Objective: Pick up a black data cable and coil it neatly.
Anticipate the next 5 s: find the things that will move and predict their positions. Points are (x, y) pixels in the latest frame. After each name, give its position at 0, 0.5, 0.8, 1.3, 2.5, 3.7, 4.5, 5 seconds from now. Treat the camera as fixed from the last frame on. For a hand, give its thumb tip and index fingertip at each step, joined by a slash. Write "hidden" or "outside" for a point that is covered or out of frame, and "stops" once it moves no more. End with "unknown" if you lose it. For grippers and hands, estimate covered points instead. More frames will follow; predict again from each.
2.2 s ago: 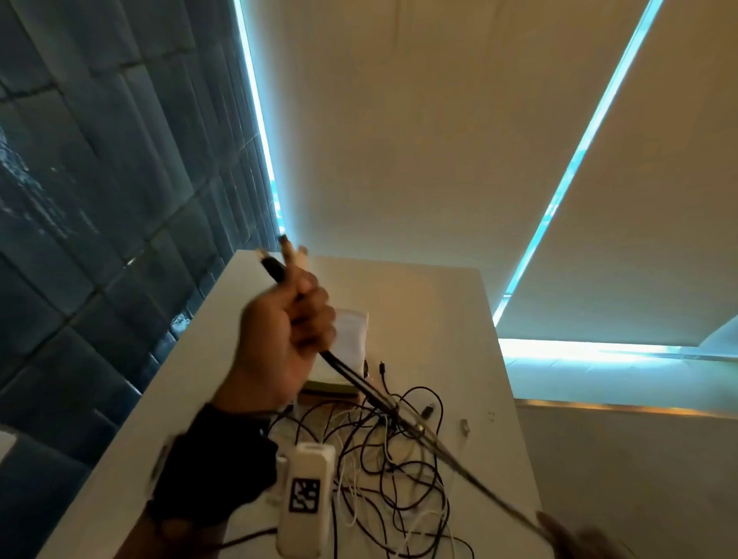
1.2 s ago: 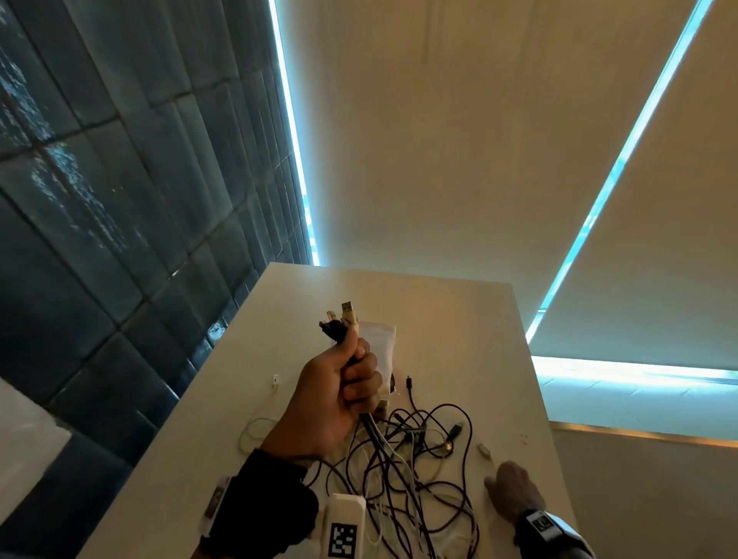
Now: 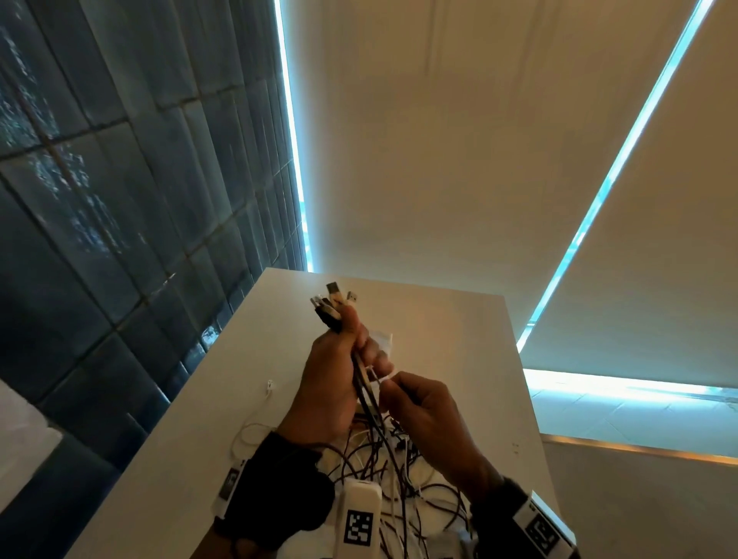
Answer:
bunch of black and white cables: (362, 386) (335, 391) (340, 404) (340, 395) (354, 364) (337, 397) stops
white data cable: (390, 376) (374, 402) (390, 355) (369, 395) (376, 372) (372, 420) (371, 436) (373, 460)
thin black data cable: hidden hidden hidden hidden hidden (434, 435) (361, 343) (351, 375)
left hand: (351, 303)/(366, 343) (327, 299)/(345, 325) (348, 322)/(356, 357) (332, 297)/(336, 333) (314, 270)/(319, 291) (323, 316)/(331, 338) (348, 312)/(362, 322) (338, 314)/(350, 348)
right hand: (385, 382)/(384, 407) (394, 416)/(392, 438) (405, 355)/(398, 374) (381, 403)/(382, 423) (418, 385)/(400, 420) (435, 437)/(443, 445) (367, 349)/(366, 368) (360, 377)/(357, 399)

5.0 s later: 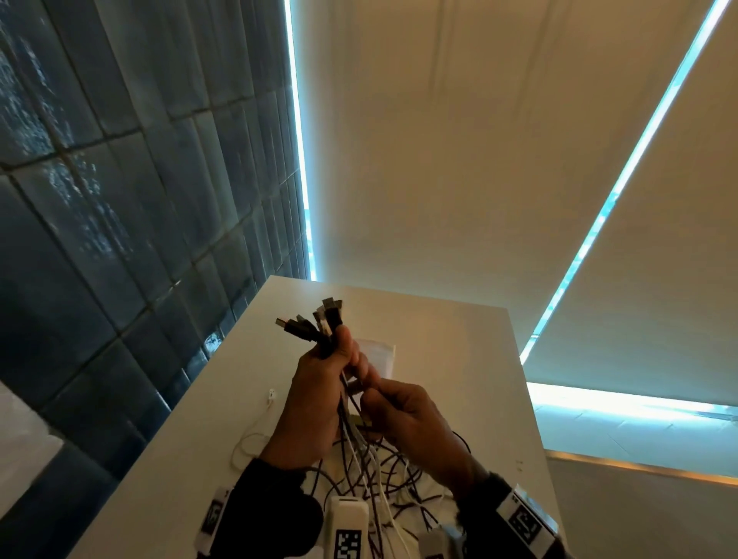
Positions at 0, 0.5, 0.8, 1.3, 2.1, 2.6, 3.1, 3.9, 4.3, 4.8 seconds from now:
bunch of black and white cables: (345, 409) (310, 407) (309, 428) (331, 411) (302, 417) (313, 421) (316, 410) (287, 426) (299, 426) (300, 417)
white data cable: (378, 478) (346, 471) (345, 488) (344, 481) (341, 470) (355, 423) (351, 448) (332, 450) (342, 431) (338, 441)
thin black data cable: (357, 390) (361, 419) (373, 387) (359, 407) (357, 423) (351, 341) (350, 410) (352, 406) (335, 359) (339, 407)
left hand: (345, 328)/(357, 362) (314, 319)/(317, 345) (313, 332)/(321, 361) (322, 331)/(329, 357) (303, 326)/(310, 354) (316, 338)/(332, 361) (315, 320)/(320, 353) (297, 331)/(301, 365) (301, 335)/(317, 361) (302, 326)/(308, 361)
right hand: (365, 392)/(362, 414) (383, 426)/(386, 448) (392, 398)/(389, 419) (366, 409)/(370, 434) (388, 443)/(391, 466) (371, 372)/(366, 389) (359, 422)/(359, 442) (376, 408)/(372, 424) (356, 375)/(355, 392) (356, 417)/(350, 429)

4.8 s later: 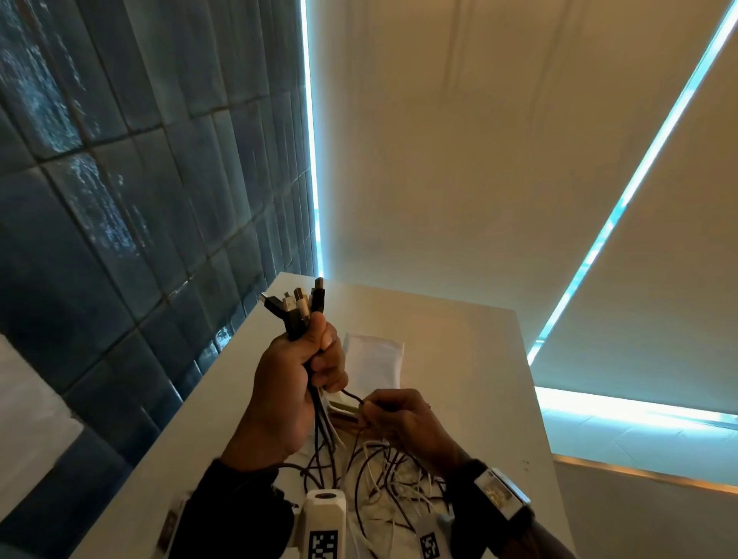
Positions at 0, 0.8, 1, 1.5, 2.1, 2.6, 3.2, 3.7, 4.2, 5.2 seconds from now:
bunch of black and white cables: (318, 403) (299, 412) (313, 414) (310, 391) (294, 397) (308, 415) (308, 393) (288, 396) (321, 412) (300, 399)
white data cable: (353, 429) (346, 444) (363, 447) (358, 435) (344, 430) (356, 436) (348, 430) (337, 430) (349, 429) (346, 432)
thin black data cable: (354, 396) (358, 370) (349, 337) (343, 385) (336, 398) (347, 351) (343, 386) (340, 389) (335, 366) (330, 371)
left hand: (321, 316)/(327, 350) (312, 325)/(316, 354) (317, 331)/(325, 358) (295, 305)/(303, 331) (291, 313)/(300, 341) (318, 327)/(330, 352) (293, 307)/(301, 332) (291, 307)/(296, 337) (313, 327)/(325, 349) (304, 317)/(310, 344)
right hand: (368, 408)/(362, 419) (386, 395)/(382, 405) (372, 366)/(370, 382) (364, 408)/(361, 419) (377, 414)/(373, 428) (367, 358)/(362, 371) (362, 404)/(356, 415) (389, 404)/(383, 416) (344, 397)/(343, 406) (373, 409)/(374, 422)

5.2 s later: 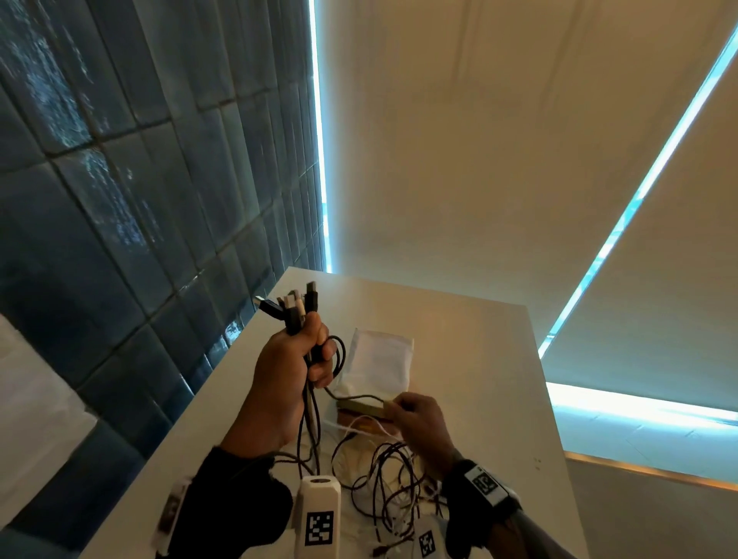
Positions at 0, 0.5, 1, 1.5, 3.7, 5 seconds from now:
bunch of black and white cables: (310, 398) (333, 413) (329, 393) (304, 387) hidden (458, 371)
thin black data cable: (340, 369) (360, 355) (356, 354) (335, 352) hidden (515, 496)
left hand: (315, 314)/(321, 342) (344, 333)/(358, 355) (317, 310)/(325, 336) (296, 297)/(304, 327) unknown
right hand: (383, 406)/(384, 420) (379, 363)/(380, 378) (378, 395)/(378, 417) (382, 424)/(379, 443) unknown

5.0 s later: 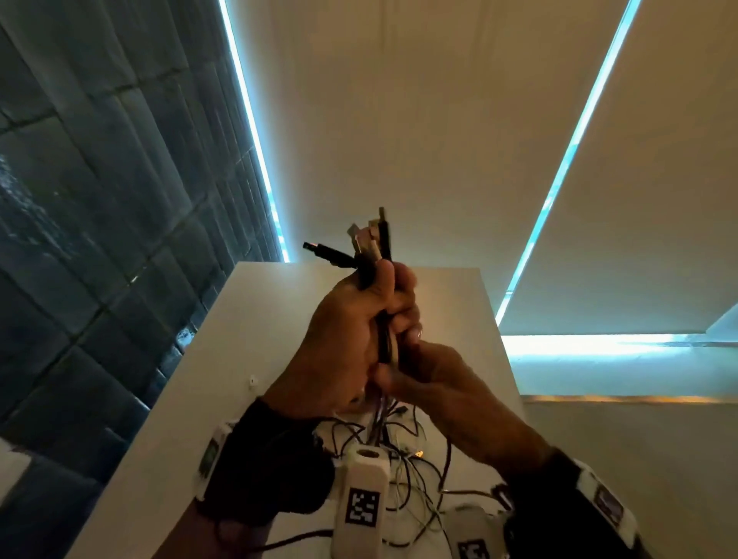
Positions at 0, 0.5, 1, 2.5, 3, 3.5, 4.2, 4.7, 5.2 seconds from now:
bunch of black and white cables: (386, 343) (318, 344) (354, 424) (327, 399) (316, 403) (303, 396) (278, 419) (304, 383) (273, 379)
thin black data cable: (447, 455) (445, 434) hidden hidden hidden hidden hidden hidden hidden
thick black data cable: (388, 418) (388, 418) (388, 418) (336, 341) (328, 358) (320, 381) (314, 356) (315, 353) (304, 361)
left hand: (389, 266)/(410, 286) (272, 250)/(274, 266) (341, 334)/(347, 355) (325, 324)/(342, 334) (312, 317)/(323, 355) (279, 324)/(294, 349) (266, 346)/(283, 366) (282, 309)/(300, 330) (243, 294)/(259, 318)
right hand: (381, 376)/(364, 366) (523, 467)/(553, 518) (454, 415)/(458, 424) (341, 343)/(345, 352) (337, 366)/(334, 374) (331, 378)/(334, 400) (332, 356)/(330, 370) (331, 356)/(331, 378) (330, 366)/(329, 385)

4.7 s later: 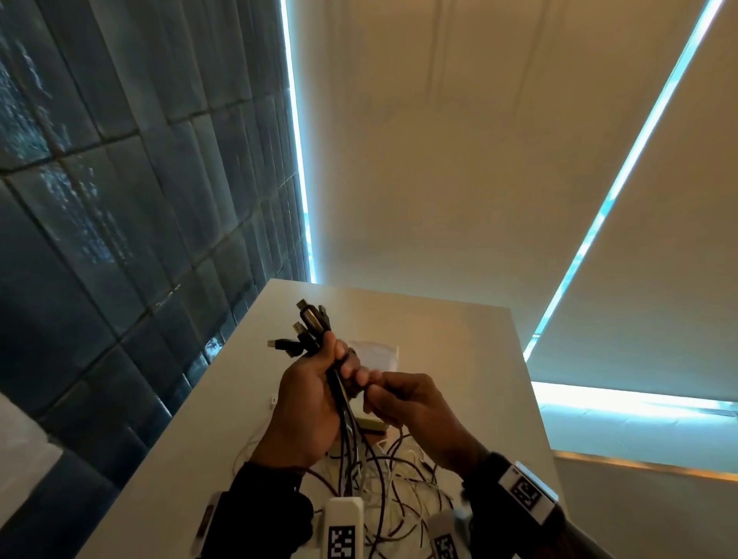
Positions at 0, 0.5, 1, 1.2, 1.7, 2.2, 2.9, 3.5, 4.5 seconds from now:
bunch of black and white cables: (343, 409) (315, 402) (300, 395) (299, 394) (326, 401) (326, 400) (292, 407) (310, 424) (299, 409)
thick black data cable: (355, 380) (341, 386) (333, 389) (333, 397) (335, 352) (346, 361) (323, 372) (347, 374) (328, 378)
left hand: (328, 332)/(344, 355) (294, 313)/(307, 339) (276, 307)/(289, 332) (282, 309)/(292, 332) (315, 335)/(332, 352) (304, 315)/(318, 342) (270, 313)/(286, 343) (305, 342)/(317, 363) (278, 317)/(290, 343)
right hand: (370, 385)/(367, 407) (362, 394)/(359, 414) (364, 411)/(367, 431) (372, 402)/(373, 419) (357, 358)/(356, 375) (362, 394)/(356, 411) (370, 419)/(368, 433) (370, 364)/(370, 373) (366, 414)/(372, 434)

